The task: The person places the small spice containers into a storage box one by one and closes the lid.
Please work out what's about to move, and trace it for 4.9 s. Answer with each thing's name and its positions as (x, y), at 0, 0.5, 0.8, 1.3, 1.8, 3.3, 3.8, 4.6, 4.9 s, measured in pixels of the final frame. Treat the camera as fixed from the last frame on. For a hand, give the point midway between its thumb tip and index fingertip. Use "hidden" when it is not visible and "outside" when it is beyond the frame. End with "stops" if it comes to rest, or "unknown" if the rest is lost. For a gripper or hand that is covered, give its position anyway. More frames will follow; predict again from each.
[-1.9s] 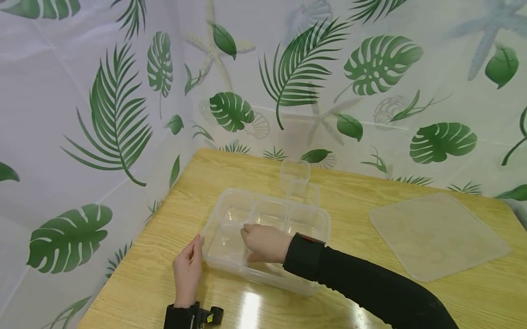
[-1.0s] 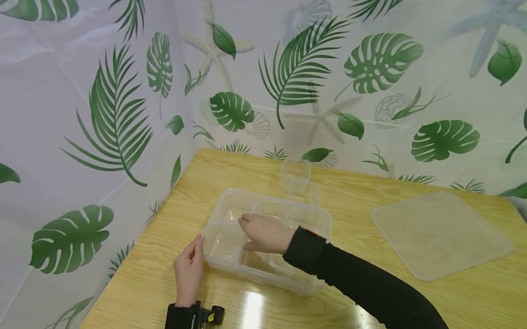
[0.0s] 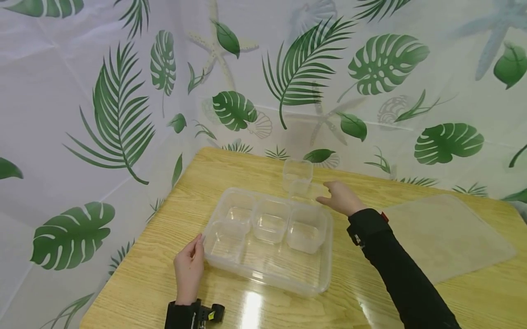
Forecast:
small clear spice container: (306, 198) (306, 198) (307, 197) (313, 195) (326, 184) (284, 250) (282, 257) stops
right hand: (323, 190) (322, 192) (323, 193) (331, 190) (344, 181) (305, 231) (303, 253) (298, 258) (304, 241)

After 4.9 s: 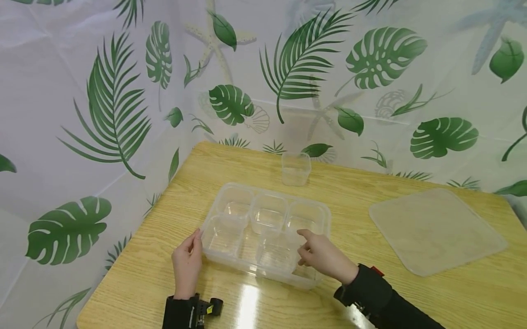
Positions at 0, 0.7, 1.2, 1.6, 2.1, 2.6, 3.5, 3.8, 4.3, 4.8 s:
small clear spice container: (278, 253) (265, 247) (261, 245) stops
small clear spice container: (296, 169) (296, 169) (296, 169) (296, 169) (296, 169) (296, 169) (300, 173) (302, 176) (313, 176) (320, 200)
right hand: (301, 235) (290, 239) (286, 240) (292, 230) (316, 179) (315, 170) (313, 178) (315, 180) (326, 182) (336, 215)

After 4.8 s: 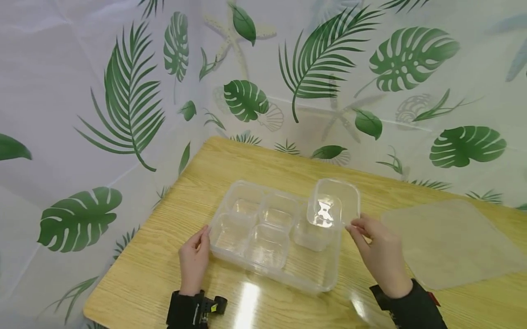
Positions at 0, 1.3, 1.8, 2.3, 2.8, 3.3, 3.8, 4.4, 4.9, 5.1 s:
small clear spice container: (334, 205) (315, 251) (309, 256) stops
right hand: (350, 221) (329, 268) (323, 267) (322, 273) (326, 275) (362, 244) (388, 241) (400, 248) (407, 246) (407, 244)

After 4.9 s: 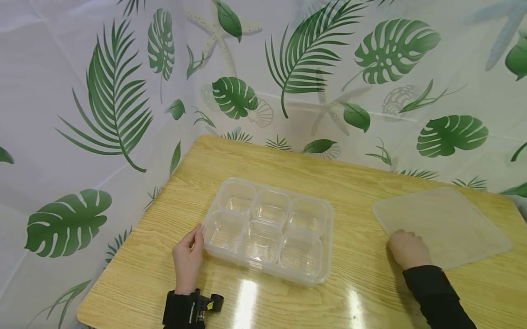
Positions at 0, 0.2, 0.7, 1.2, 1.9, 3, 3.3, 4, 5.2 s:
translucent box lid: (442, 228) (442, 228) (434, 215) (421, 196) (482, 208) (406, 208) (364, 222) (313, 218) (276, 229)
left hand: (215, 221) (215, 222) (215, 221) (215, 222) (215, 222) (236, 193) (255, 191) (241, 191) (225, 206)
right hand: (397, 236) (397, 234) (407, 219) (425, 209) (493, 219) (461, 242) (436, 252) (380, 220) (334, 226)

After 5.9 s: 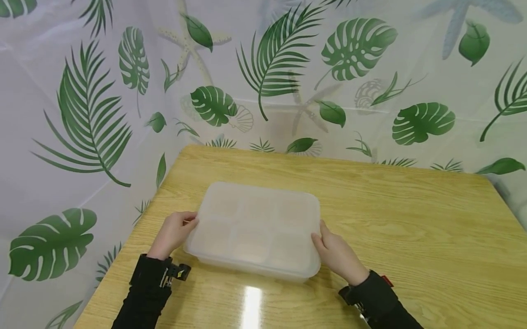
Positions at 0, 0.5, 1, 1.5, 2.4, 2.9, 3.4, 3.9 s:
clear plastic storage box: (254, 237) (254, 237) (254, 237) (254, 237) (254, 237) (254, 237) (254, 235) (256, 225)
left hand: (212, 212) (212, 206) (224, 192) (225, 194) (212, 217) (211, 218) (213, 233) (218, 226)
right hand: (319, 220) (321, 212) (313, 206) (315, 208) (308, 239) (310, 241) (308, 252) (310, 242)

